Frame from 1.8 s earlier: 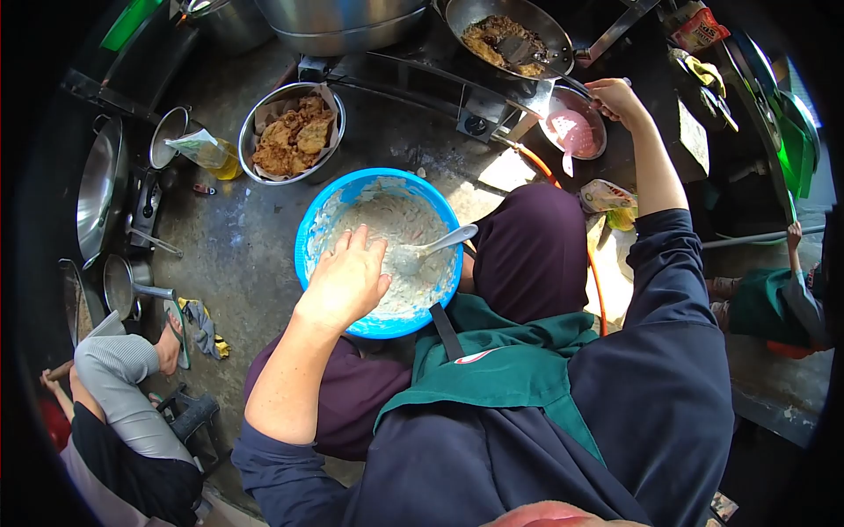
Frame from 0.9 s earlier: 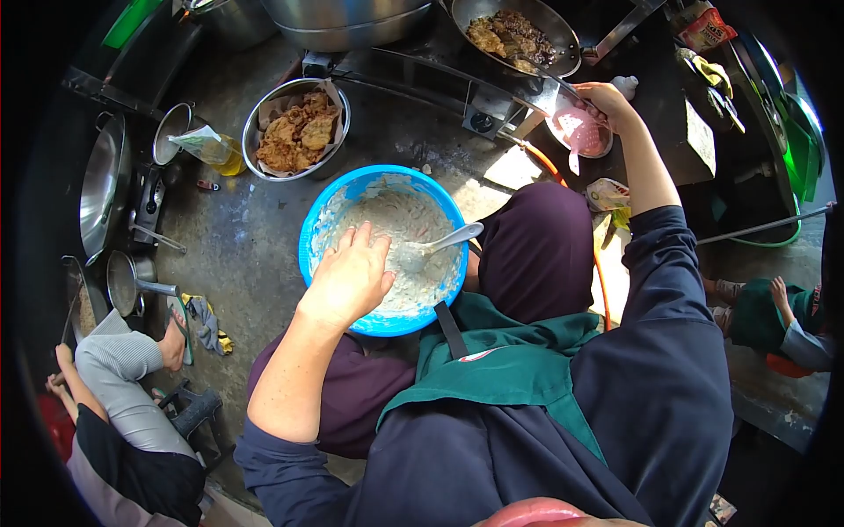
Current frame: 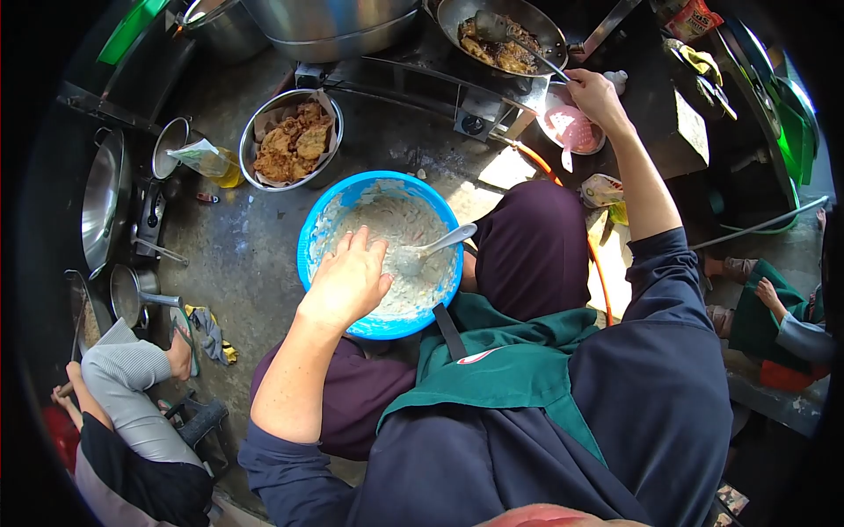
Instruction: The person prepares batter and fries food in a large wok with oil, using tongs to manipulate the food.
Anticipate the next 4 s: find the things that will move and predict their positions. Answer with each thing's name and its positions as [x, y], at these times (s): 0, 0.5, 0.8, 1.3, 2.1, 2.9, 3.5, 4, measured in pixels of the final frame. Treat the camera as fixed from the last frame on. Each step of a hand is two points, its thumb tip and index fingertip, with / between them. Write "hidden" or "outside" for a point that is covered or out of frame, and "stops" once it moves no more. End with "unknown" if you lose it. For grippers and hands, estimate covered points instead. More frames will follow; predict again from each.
long metal spatula: [531, 51] [515, 64] [514, 64] [526, 73] [508, 52] [515, 43] [518, 43] [531, 47]
right hand: [571, 83]/[566, 72] [557, 90]/[544, 81] [555, 91]/[542, 82] [555, 94]/[545, 89] [549, 76]/[537, 68] [551, 69]/[544, 62] [550, 65]/[546, 63] [556, 67]/[555, 67]

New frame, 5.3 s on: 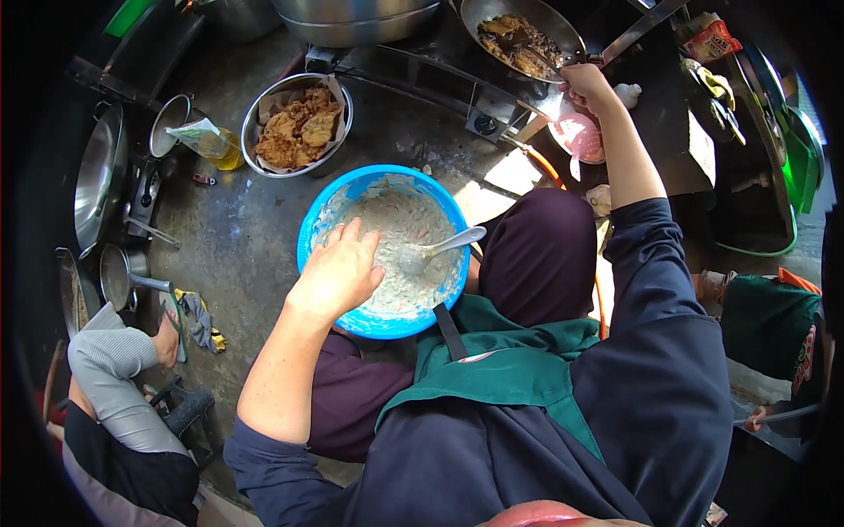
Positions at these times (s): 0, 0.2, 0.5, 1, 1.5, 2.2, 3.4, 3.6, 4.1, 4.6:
long metal spatula: [542, 59] [547, 54] [538, 37] [523, 44] [534, 43] [534, 53] [549, 48] [577, 57] [577, 84] [574, 80]
right hand: [562, 72]/[559, 82] [568, 69]/[562, 76] [566, 57]/[560, 51] [554, 70]/[549, 68] [569, 69]/[560, 58] [554, 77]/[549, 74] [577, 65]/[565, 53] [609, 75]/[598, 63] [616, 102]/[604, 93] [609, 96]/[604, 92]

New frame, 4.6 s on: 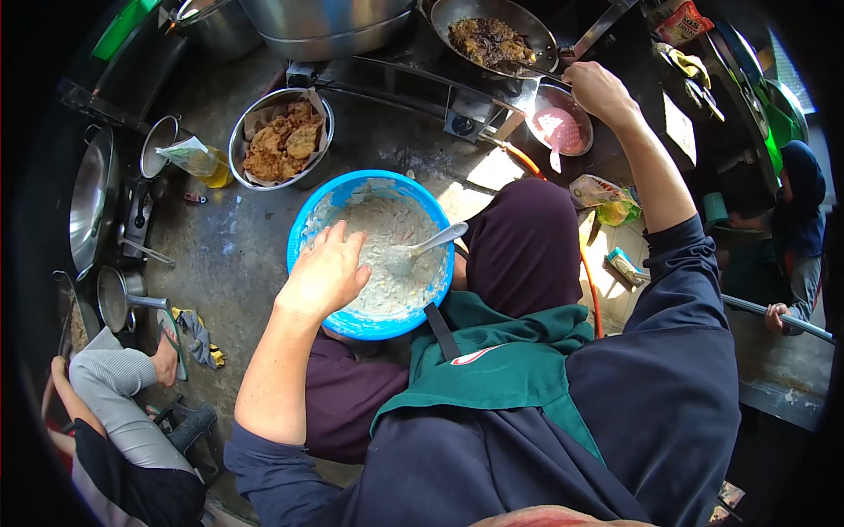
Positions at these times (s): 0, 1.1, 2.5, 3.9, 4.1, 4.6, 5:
long metal spatula: [542, 72] [505, 57] [490, 37] [527, 45] [537, 64] [539, 71] [539, 72]
right hand: [577, 83]/[572, 80] [542, 72]/[537, 71] [521, 58]/[516, 55] [561, 70]/[553, 61] [570, 86]/[564, 79] [567, 91]/[562, 83] [566, 93]/[562, 83]

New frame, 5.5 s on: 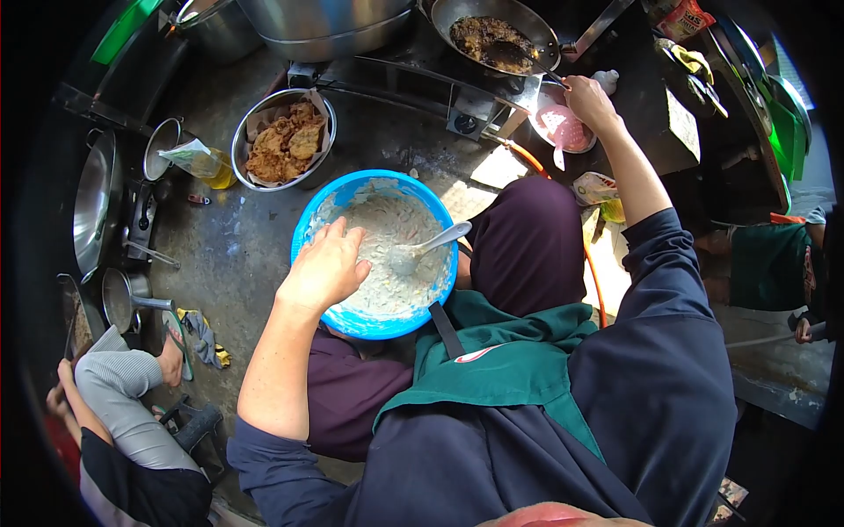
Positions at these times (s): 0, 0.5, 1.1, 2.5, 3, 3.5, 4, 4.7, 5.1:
long metal spatula: [541, 69] [544, 80] [550, 47] [543, 73] [555, 77] [551, 77] [558, 65] [535, 61] [542, 44]
right hand: [568, 89]/[564, 80] [578, 107]/[573, 95] [583, 83]/[582, 68] [567, 85]/[560, 84] [579, 93]/[575, 88] [576, 94]/[571, 89] [588, 82]/[577, 75] [566, 83]/[558, 77] [577, 73]/[567, 59]

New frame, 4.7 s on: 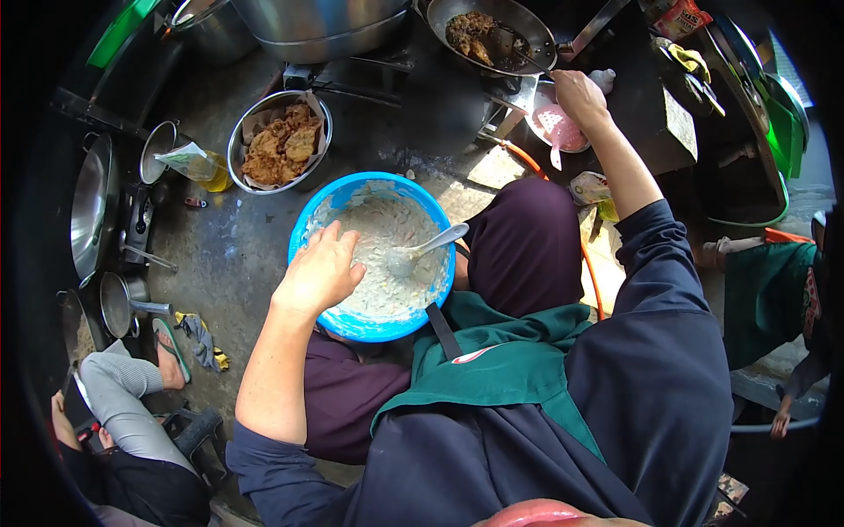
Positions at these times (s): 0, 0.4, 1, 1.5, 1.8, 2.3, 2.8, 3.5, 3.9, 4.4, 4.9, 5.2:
long metal spatula: [531, 61] [538, 44] [547, 54] [570, 58] [570, 57] [563, 54] [557, 51] [573, 47] [567, 53] [538, 70] [539, 76] [533, 65]
left hand: [356, 268]/[351, 234] [356, 269]/[349, 234] [397, 206]/[398, 191] [465, 130]/[471, 137] [457, 127]/[463, 135] [465, 131]/[457, 134] [466, 130]/[456, 126] [405, 319]/[399, 288] [401, 316]/[393, 281] [408, 346]/[400, 309] [415, 336]/[407, 303] [418, 332]/[411, 293]
right hand: [562, 83]/[554, 77] [574, 73]/[564, 59] [547, 75]/[542, 68] [562, 82]/[563, 75] [567, 80]/[565, 71] [561, 78]/[560, 69] [555, 75]/[554, 65] [610, 64]/[598, 52] [596, 46]/[597, 48] [560, 76]/[560, 77] [569, 88]/[561, 82] [558, 80]/[553, 81]

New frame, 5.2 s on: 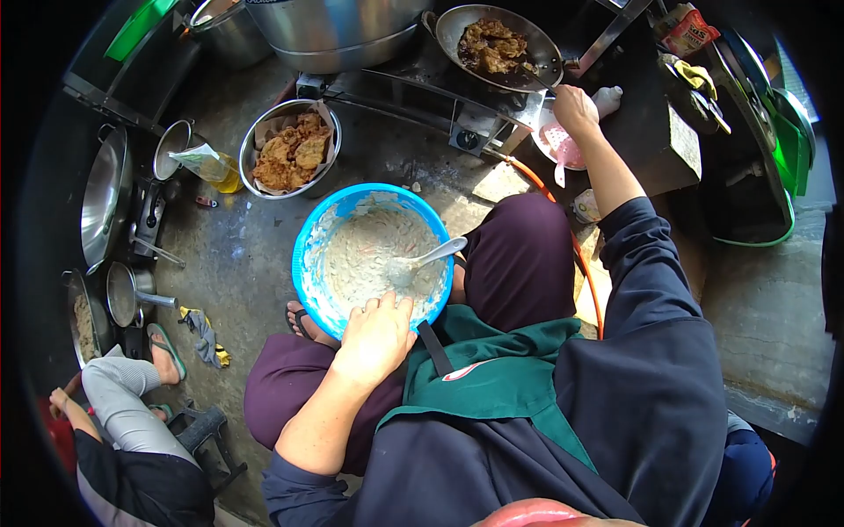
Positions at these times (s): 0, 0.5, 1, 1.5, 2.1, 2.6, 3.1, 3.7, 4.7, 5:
long metal spatula: [538, 82] [533, 74] [536, 76] [555, 87] [526, 90] [530, 91] [529, 93] [572, 77] [564, 90] [568, 94]
right hand: [562, 97]/[558, 98] [550, 87]/[545, 82] [562, 95]/[559, 90] [583, 108]/[578, 100] [553, 110]/[548, 102] [564, 121]/[558, 109] [554, 109]/[549, 101] [601, 94]/[597, 94] [557, 124]/[553, 121] [551, 127]/[553, 121]

